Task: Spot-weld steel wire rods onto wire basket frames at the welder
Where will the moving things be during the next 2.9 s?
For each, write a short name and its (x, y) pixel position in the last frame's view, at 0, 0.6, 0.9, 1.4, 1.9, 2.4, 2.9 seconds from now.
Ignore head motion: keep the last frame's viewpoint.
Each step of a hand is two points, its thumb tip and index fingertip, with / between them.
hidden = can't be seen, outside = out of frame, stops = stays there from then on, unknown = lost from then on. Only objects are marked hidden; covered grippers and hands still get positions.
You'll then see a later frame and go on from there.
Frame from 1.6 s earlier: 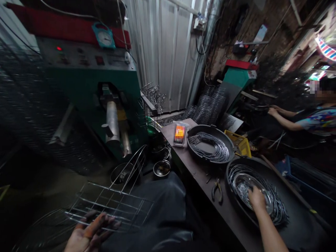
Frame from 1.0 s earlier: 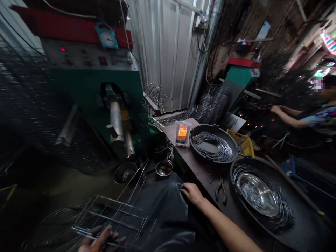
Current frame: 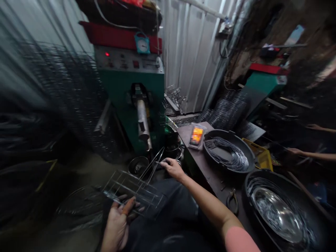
wire basket frame: (136, 189) (134, 185) (134, 183) (133, 181) (133, 180) (131, 177) (131, 176)
short steel rod: (159, 163) (155, 157) (153, 156) (152, 156) (151, 154) (149, 151) (152, 146)
left hand: (136, 201)/(126, 197) (132, 194)/(125, 192) (130, 192)/(125, 190) (129, 190)/(124, 188) (129, 186)/(123, 185) (129, 181)/(123, 181) (130, 180)/(123, 181)
right hand: (160, 163)/(161, 167) (155, 156)/(156, 162) (153, 156)/(154, 161) (152, 156)/(154, 161) (152, 154)/(153, 158) (150, 150)/(151, 154) (152, 146)/(154, 149)

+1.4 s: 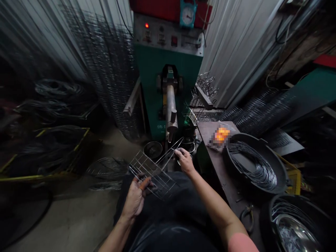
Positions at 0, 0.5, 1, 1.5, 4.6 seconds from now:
wire basket frame: (154, 172) (154, 170) (153, 167) (152, 166) (161, 198)
short steel rod: (174, 150) (173, 147) (172, 144) (176, 140) hidden
left hand: (150, 180)/(144, 175) (151, 176)/(144, 172) (151, 171)/(144, 168) (152, 170)/(145, 168) (150, 206)/(146, 201)
right hand: (175, 150)/(175, 155) (175, 148)/(175, 152) (173, 144)/(173, 147) (176, 139)/(176, 142) (282, 231)/(280, 225)

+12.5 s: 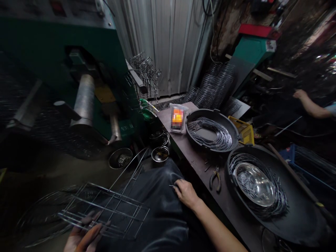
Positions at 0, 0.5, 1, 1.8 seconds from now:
wire basket frame: hidden hidden (96, 218) outside
short steel rod: (173, 186) (167, 186) (160, 190) (164, 208)
right hand: (175, 187)/(174, 187) (171, 188)/(169, 188) (160, 193)/(161, 194) (164, 213)/(166, 212)

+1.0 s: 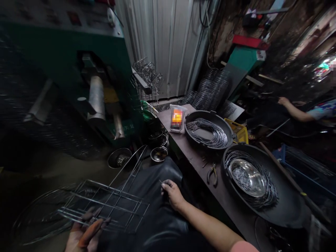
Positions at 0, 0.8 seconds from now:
wire basket frame: (107, 203) (86, 236)
short steel rod: (161, 183) (165, 198)
left hand: (106, 224)/(94, 218) outside
right hand: (162, 185)/(163, 187) (166, 202)/(167, 202)

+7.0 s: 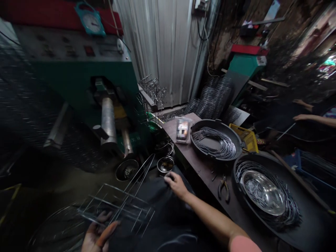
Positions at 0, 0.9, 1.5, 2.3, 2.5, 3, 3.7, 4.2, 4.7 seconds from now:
wire basket frame: hidden (114, 203) (112, 208) (108, 210) (106, 206) (105, 197) (104, 198) (98, 194) (108, 203)
short steel rod: (164, 177) (138, 164) (134, 170) (132, 170) (131, 168) (129, 162) (127, 158) hidden hidden
right hand: (164, 178)/(164, 181) (138, 164)/(140, 167) (135, 170)/(137, 175) (133, 170)/(136, 175) (132, 168)/(135, 173) (131, 162)/(133, 167) (127, 155)/(128, 160) (127, 195)/(124, 193) (127, 200)/(130, 205)

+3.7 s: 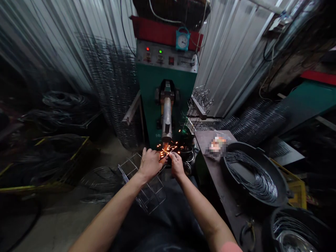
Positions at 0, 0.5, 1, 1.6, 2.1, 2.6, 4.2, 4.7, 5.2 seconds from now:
wire basket frame: (144, 179) (142, 174) (147, 186) (118, 216) outside hidden hidden hidden hidden
wire basket frame: hidden hidden hidden hidden hidden hidden hidden (146, 217) (165, 197)
left hand: (165, 158)/(162, 157) (162, 157)/(158, 157) (162, 165)/(159, 156) outside/(136, 238) outside unknown
right hand: (169, 152)/(168, 155) (160, 187)/(157, 183) (161, 191)/(160, 196) (152, 204)/(148, 205) (146, 210)/(147, 201) (154, 202)/(154, 193) (181, 191)/(181, 179) (184, 211)/(174, 204) (185, 203)/(177, 198)

